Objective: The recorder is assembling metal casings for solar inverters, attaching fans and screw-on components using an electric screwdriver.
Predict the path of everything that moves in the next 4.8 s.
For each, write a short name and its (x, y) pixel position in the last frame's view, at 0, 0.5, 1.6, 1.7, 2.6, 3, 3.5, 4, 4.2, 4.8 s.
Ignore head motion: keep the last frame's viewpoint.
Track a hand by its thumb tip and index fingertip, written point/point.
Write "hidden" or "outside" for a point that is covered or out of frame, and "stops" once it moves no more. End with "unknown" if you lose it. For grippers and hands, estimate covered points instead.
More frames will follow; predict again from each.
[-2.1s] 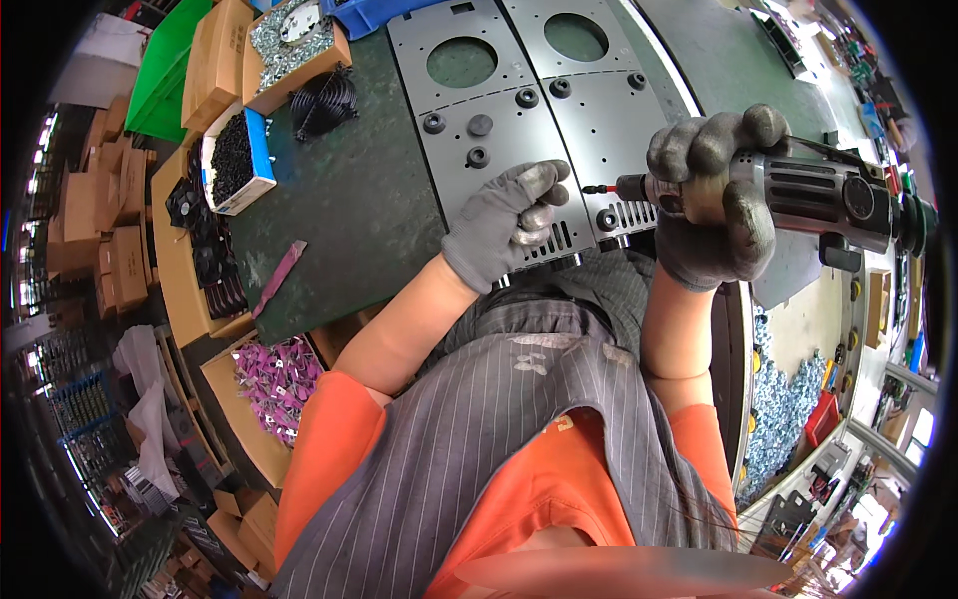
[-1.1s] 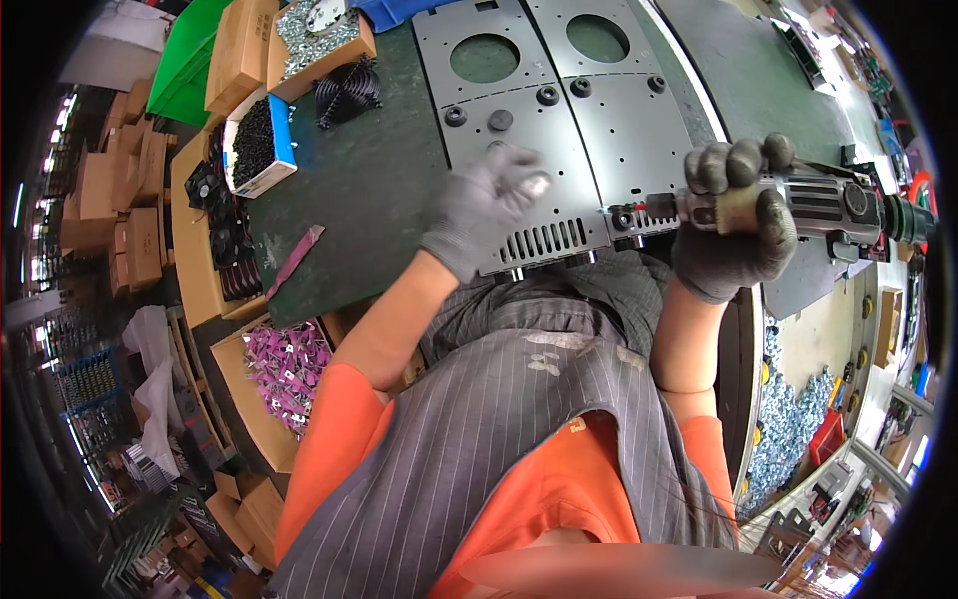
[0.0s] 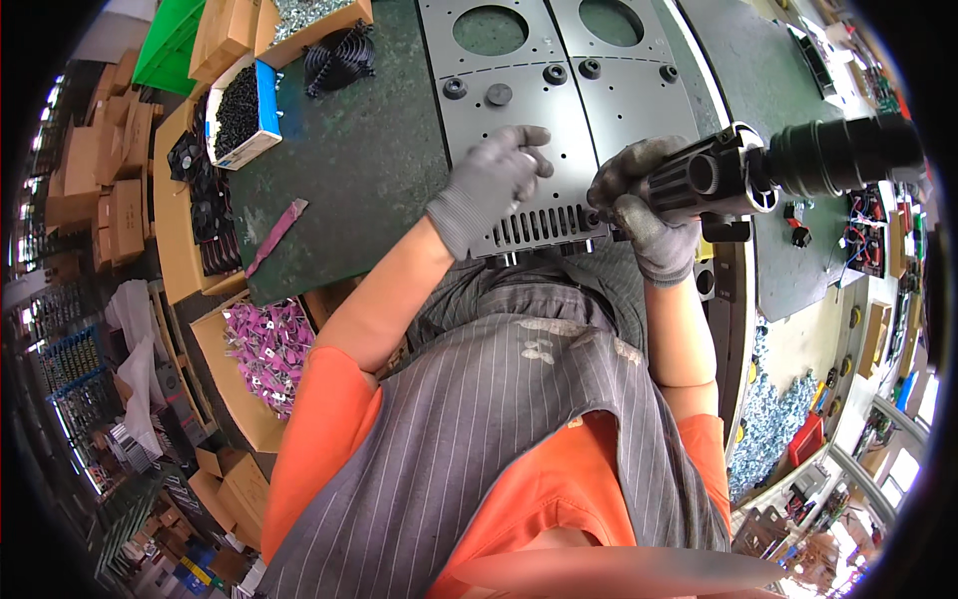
pneumatic screwdriver: (726, 172) (797, 207) (784, 216) (783, 210) (716, 185) (622, 178) (569, 145) (729, 224) (715, 259) (686, 202)
round black rubber foot: (498, 94) (498, 94) (498, 94) (498, 94) (492, 188) (488, 239) stops
left hand: (539, 154)/(552, 142) (531, 145)/(558, 131) (554, 211)/(566, 168) (560, 212)/(569, 164) (499, 208)/(495, 169) (510, 256)/(501, 219) (513, 253)/(484, 229) (400, 120)/(415, 113) (308, 3)/(322, 4) (253, 25)/(263, 13)
right hand: (610, 207)/(633, 151) (708, 203)/(743, 119) (724, 246)/(754, 137) (731, 226)/(751, 126) (656, 204)/(659, 115) (528, 222)/(560, 126) (481, 228)/(475, 177) (612, 300)/(627, 145) (645, 334)/(651, 208) (621, 252)/(626, 168)

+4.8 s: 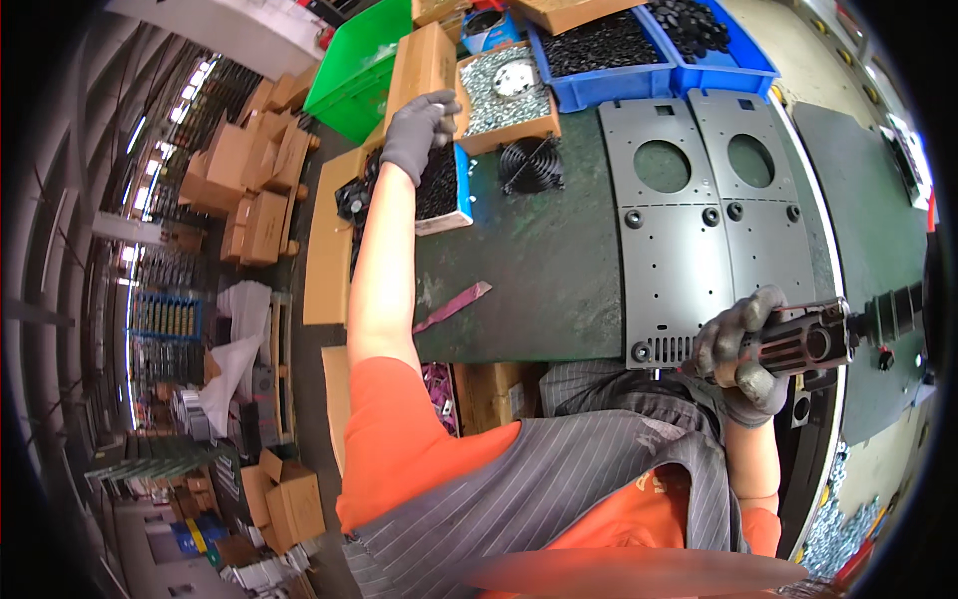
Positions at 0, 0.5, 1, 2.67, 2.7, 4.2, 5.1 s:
pneumatic screwdriver: (793, 341) (764, 332) (777, 330) (843, 363) (845, 363) (766, 115) (873, 321)
left hand: (446, 107)/(453, 97) (443, 190)/(439, 180) (414, 166)/(424, 166) (674, 341)/(681, 328) (676, 342)/(683, 328) (619, 274)/(638, 262) (698, 268)/(693, 315)
right hand: (746, 378)/(756, 312) (724, 370)/(731, 306) (736, 361)/(744, 303) (832, 389)/(850, 313) (833, 391)/(851, 317) (723, 139)/(730, 115) (848, 336)/(870, 252)

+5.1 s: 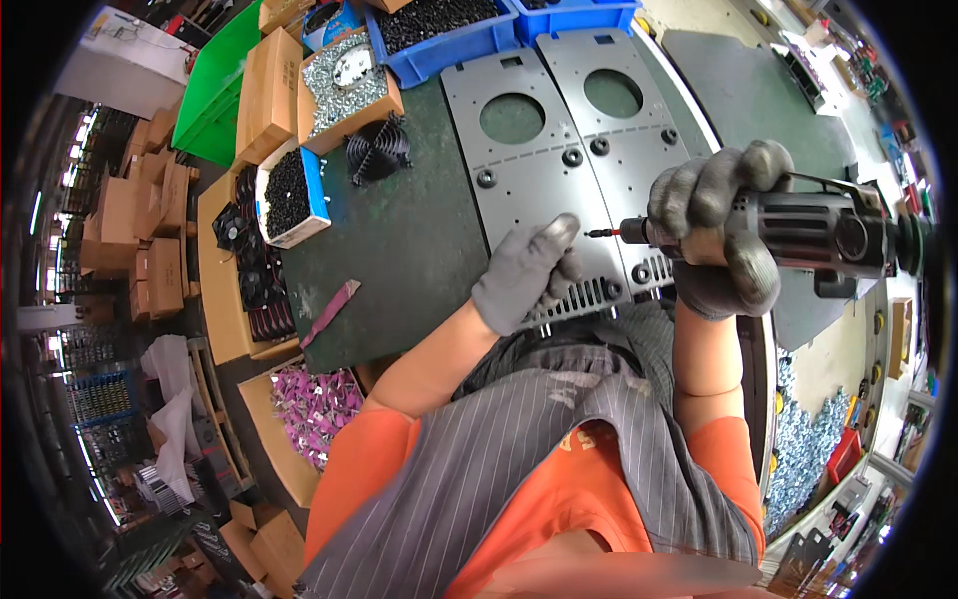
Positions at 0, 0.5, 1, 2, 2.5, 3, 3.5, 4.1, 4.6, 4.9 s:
pneumatic screwdriver: (778, 232) (811, 313) (810, 310) (778, 137) (750, 76) (736, 60) (718, 44) (809, 330) (752, 327) (768, 310)
left hand: (563, 215)/(570, 263) (613, 234)/(631, 273) (622, 224)/(629, 275) (574, 233)/(584, 232) (593, 244)/(598, 238) (596, 248)/(598, 242) (591, 242)/(596, 238) (576, 234)/(582, 228) (571, 237)/(575, 231) (578, 244)/(585, 236)
right hand: (747, 255)/(759, 156) (794, 318)/(814, 271) (786, 339)/(813, 266) (767, 124)/(759, 100) (720, 65)/(729, 52) (697, 59)/(705, 44) (678, 55)/(687, 37) (794, 318)/(814, 301) (735, 316)/(759, 299) (767, 330)/(814, 326)

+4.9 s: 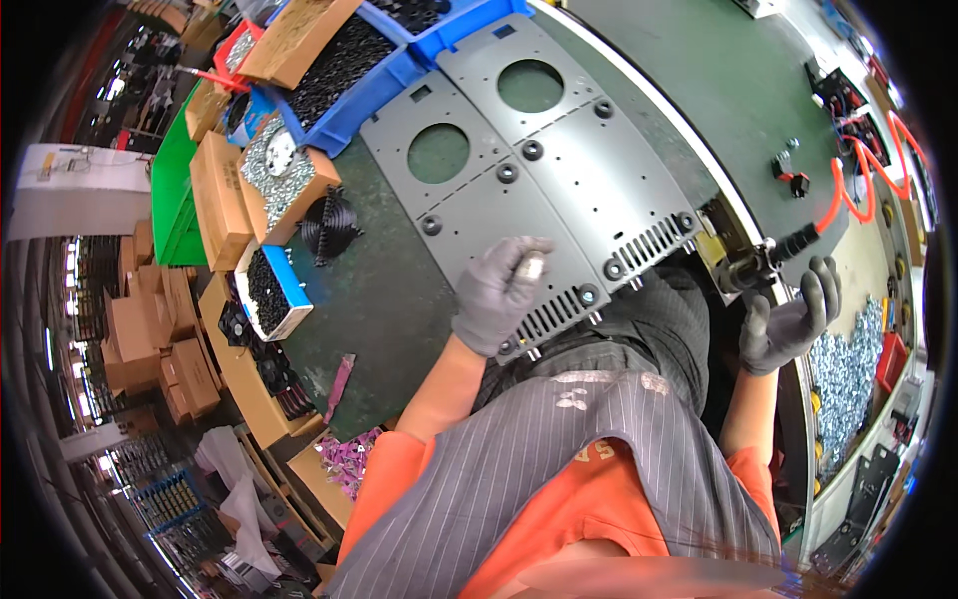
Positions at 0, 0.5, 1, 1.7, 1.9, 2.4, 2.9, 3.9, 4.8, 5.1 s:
gray metal inverter casing: (482, 210) (482, 210) (506, 221) (550, 275) (483, 223) (484, 232) (459, 185) (629, 225) stops
gray metal inverter casing: (584, 153) (588, 121) (653, 164) (652, 83) (633, 109) (627, 143) (590, 120) (675, 123) (621, 83) (626, 95)
round black rubber foot: (588, 295) (588, 295) (617, 360) hidden hidden hidden hidden hidden hidden hidden
round black rubber foot: (506, 346) (506, 346) (509, 394) hidden hidden hidden hidden hidden hidden hidden
red and black rocker switch: (799, 184) (799, 184) (799, 184) (799, 184) (799, 184) (799, 184) (790, 186) (754, 195) (720, 134) (711, 117)
left hand: (540, 257)/(547, 244) (518, 245)/(519, 228) (415, 182)/(432, 204) (574, 381)/(530, 365) (382, 346)/(398, 307) (521, 336)/(477, 289) (493, 298)/(476, 278) (683, 137)/(656, 97) (721, 156)/(659, 127) (708, 137)/(656, 122)
right hand: (763, 291)/(815, 274) (470, 129)/(483, 76) (535, 84)/(504, 23) (674, 98)/(786, 53) (640, 204)/(709, 120) (654, 249)/(647, 218) (644, 245)/(651, 201) (768, 221)/(788, 197) (729, 127)/(741, 98) (719, 127)/(728, 94)

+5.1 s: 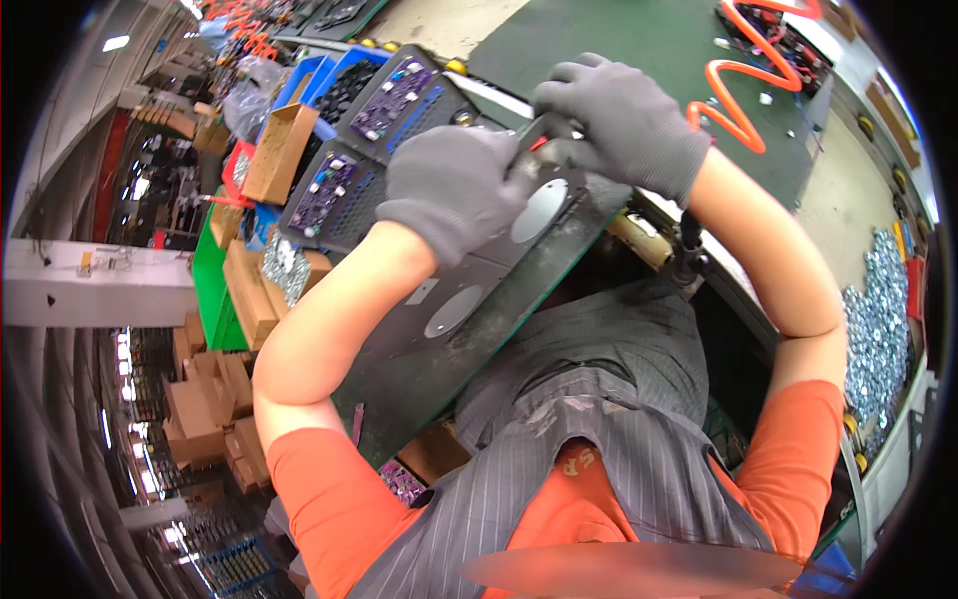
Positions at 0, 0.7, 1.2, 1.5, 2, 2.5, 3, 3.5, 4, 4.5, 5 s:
gray metal inverter casing: (427, 285) (427, 285) (383, 269) (379, 264) (382, 247) (419, 252) stops
red and black rocker switch: hidden hidden (432, 310) (427, 308) (441, 268) (431, 288) stops
black cooling fan: hidden hidden hidden hidden hidden hidden hidden hidden hidden (303, 415) (455, 243)
black cooling fan: hidden hidden hidden hidden hidden hidden hidden hidden hidden (255, 394) (452, 188)
left hand: (542, 161)/(499, 171) (458, 157)/(451, 146) (433, 332)/(413, 305) (434, 327)/(409, 295) (447, 290)/(434, 294) (290, 430)/(284, 432) (333, 428)/(315, 430) (321, 381)/(300, 358) (318, 382)/(314, 379) (253, 393)/(264, 373) (422, 178)/(450, 182)
right hand: (556, 145)/(555, 109) (737, 132)/(750, 122) (458, 331)/(455, 299) (448, 315)/(437, 290) (449, 270)/(457, 219) (498, 228)/(504, 183) (479, 209)/(510, 178) (559, 140)/(565, 127) (501, 202)/(527, 171) (482, 237)/(492, 205) (730, 262)/(726, 229)

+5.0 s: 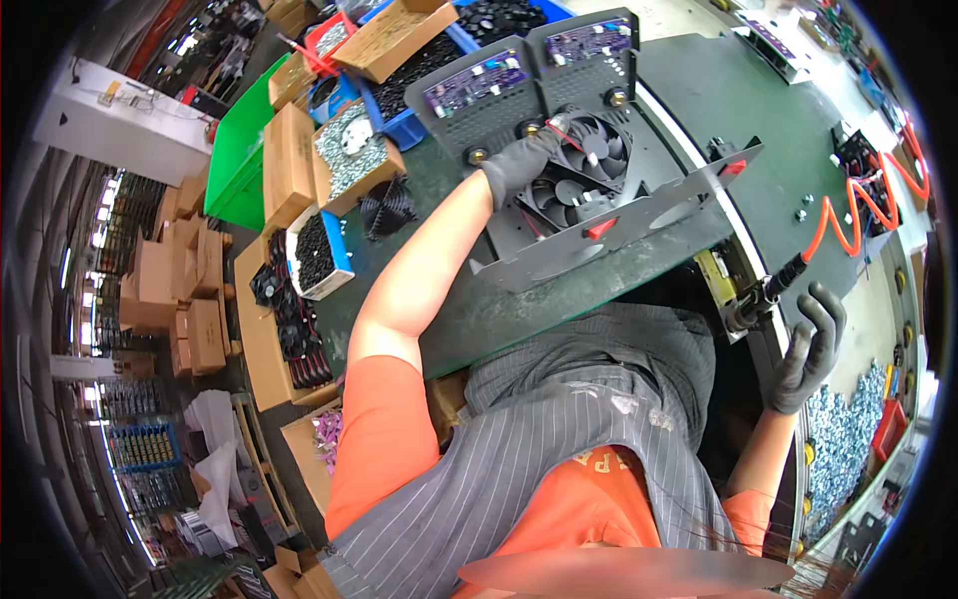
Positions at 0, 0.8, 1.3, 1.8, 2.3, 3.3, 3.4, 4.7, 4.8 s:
pneumatic screwdriver: (760, 297) (770, 337) (765, 338) (762, 332) (766, 332) (768, 331) (766, 333) (667, 353) (668, 354)
black cooling fan: (566, 198) (535, 213) stops
black cooling fan: (593, 147) (638, 165) stops
left hand: (567, 123)/(578, 141) (334, 246)/(329, 228) (384, 155)/(378, 136) (473, 55)/(460, 45) (468, 65)/(458, 68) (373, 243)/(380, 237) (378, 262)/(384, 256) (356, 244)/(369, 227) (359, 246)/(369, 229)
right hand: (808, 323)/(809, 299) (801, 297)/(789, 306) (768, 340)/(759, 308) (762, 341)/(757, 311) (763, 341)/(760, 313) (763, 330)/(752, 313) (762, 330)/(751, 315) (686, 398)/(692, 321) (683, 384)/(676, 328)

